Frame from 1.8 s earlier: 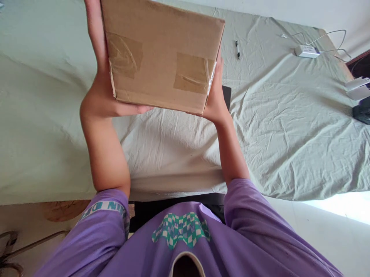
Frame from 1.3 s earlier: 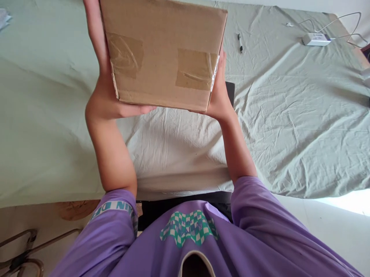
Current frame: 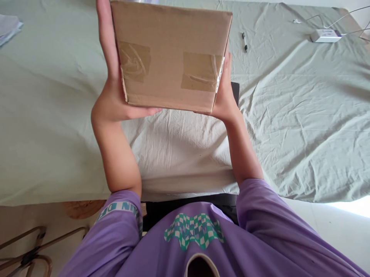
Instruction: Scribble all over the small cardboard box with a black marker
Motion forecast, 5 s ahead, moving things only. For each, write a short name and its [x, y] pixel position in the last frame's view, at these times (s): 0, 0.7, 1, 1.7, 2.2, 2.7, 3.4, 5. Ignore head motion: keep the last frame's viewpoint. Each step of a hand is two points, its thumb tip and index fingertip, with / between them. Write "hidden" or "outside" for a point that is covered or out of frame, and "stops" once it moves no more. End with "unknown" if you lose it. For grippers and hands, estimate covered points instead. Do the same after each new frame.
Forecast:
small cardboard box with scribbles: [171, 57] [172, 58] [172, 58] [174, 76] [181, 69] [183, 77] [193, 69] [192, 71]
left hand: [164, 123]/outside [171, 114]/outside [161, 120]/outside [156, 119]/[139, 24] [145, 129]/[113, 27] [169, 130]/[161, 37] [167, 128]/[144, 25] [166, 110]/[154, 10]
right hand: [181, 116]/[218, 24] [184, 117]/[218, 35] [183, 112]/[221, 19] [192, 111]/[204, 32] [199, 113]/[236, 11] [187, 123]/[201, 22] [200, 120]/outside [205, 121]/[244, 3]

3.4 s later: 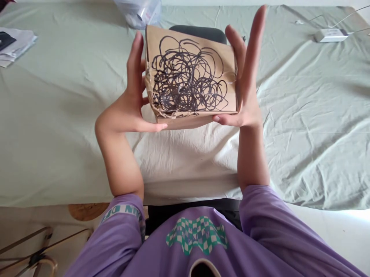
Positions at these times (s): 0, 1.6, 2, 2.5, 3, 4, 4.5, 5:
small cardboard box with scribbles: [192, 77] [190, 79] [170, 89] [183, 95] [184, 95] [185, 97] [184, 98] [190, 104]
thick black marker: hidden hidden hidden hidden [227, 96] [235, 89] [240, 84] [249, 114]
left hand: [167, 133]/[143, 38] [166, 117]/[153, 25] [155, 125]/[131, 41] [162, 128]/[150, 51] [162, 129]/[151, 54] [161, 132]/[153, 56] [162, 131]/[155, 56] [175, 144]/[171, 64]
right hand: [200, 125]/[245, 3] [204, 127]/[240, 14] [211, 81]/[208, 69] [205, 99]/[204, 102] [215, 86]/[215, 92] unknown

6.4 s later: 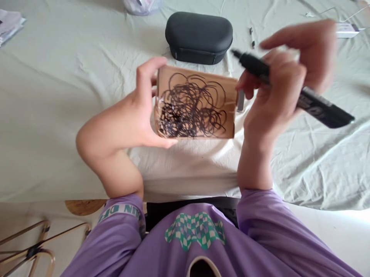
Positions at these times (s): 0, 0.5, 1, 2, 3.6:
small cardboard box with scribbles: [197, 103] [169, 91] [181, 94] [181, 94] [180, 81]
thick black marker: hidden [208, 96] [213, 97] [248, 102] [206, 112]
left hand: [177, 145]/[166, 60] [145, 121]/[132, 49] [201, 96]/[196, 64] [198, 105]/[201, 100] [171, 110]/[150, 28]

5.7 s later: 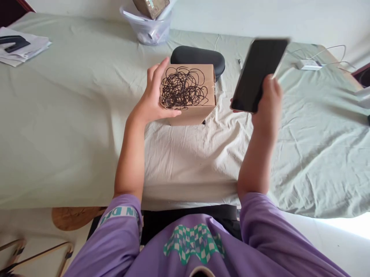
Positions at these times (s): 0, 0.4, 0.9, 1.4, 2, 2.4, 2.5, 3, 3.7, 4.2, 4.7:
small cardboard box with scribbles: [188, 92] [188, 93] [188, 93] [188, 92] [188, 91] [189, 91] [189, 91] [189, 91] [189, 92] [188, 92] [175, 88]
black smartphone: [260, 75] [221, 110] stops
left hand: [180, 116]/[169, 59] [181, 117]/[169, 60] [182, 119]/[170, 62] [181, 118]/[169, 61] [181, 115]/[169, 59] [180, 118]/[166, 59] [180, 117]/[167, 59] [180, 116]/[169, 59] [180, 116]/[169, 60] [180, 116]/[167, 59] [161, 115]/[133, 43]
right hand: [269, 76]/[248, 80] [227, 109]/[225, 109] [225, 112]/[224, 113] [217, 109]/[216, 106] [208, 111]/[206, 111] [204, 115]/[203, 112] [203, 115]/[203, 113] [203, 115]/[204, 115] [205, 114]/[204, 112] [211, 108]/[211, 100] [197, 126]/[197, 101]

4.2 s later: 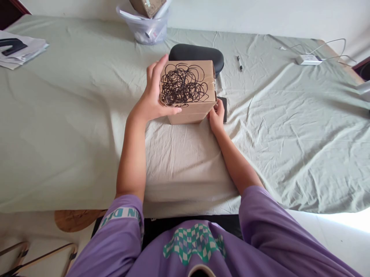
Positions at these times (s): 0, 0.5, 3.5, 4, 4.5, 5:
small cardboard box with scribbles: [188, 89] [174, 86] [181, 79] [192, 91] [202, 83] [192, 104]
left hand: [180, 114]/[165, 57] [160, 113]/[131, 40] [165, 126]/[169, 87] [173, 141]/[156, 44] [158, 123]/[159, 76] [178, 123]/[175, 68]
right hand: [211, 106]/[210, 98] [197, 124]/[196, 99] [209, 138]/[237, 41] [200, 134]/[217, 57] unknown

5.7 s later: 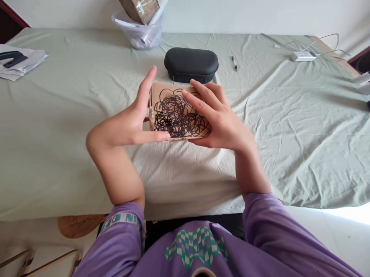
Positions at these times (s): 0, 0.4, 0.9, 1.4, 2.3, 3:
small cardboard box with scribbles: [182, 112] [165, 117] [170, 117] [172, 118] [181, 119] [196, 126]
thick black marker: hidden [195, 110] [201, 113] [214, 104] [284, 55] [253, 114]
left hand: [169, 138]/[157, 71] [154, 131]/[149, 86] [160, 129]/[155, 86] [162, 128]/[157, 85] [169, 131]/[166, 87] [187, 156]/[192, 98]
right hand: [185, 141]/[178, 95] [199, 109]/[200, 101] [198, 106]/[196, 106] [196, 105]/[196, 104] [255, 76]/[242, 68] [214, 115]/[218, 120]

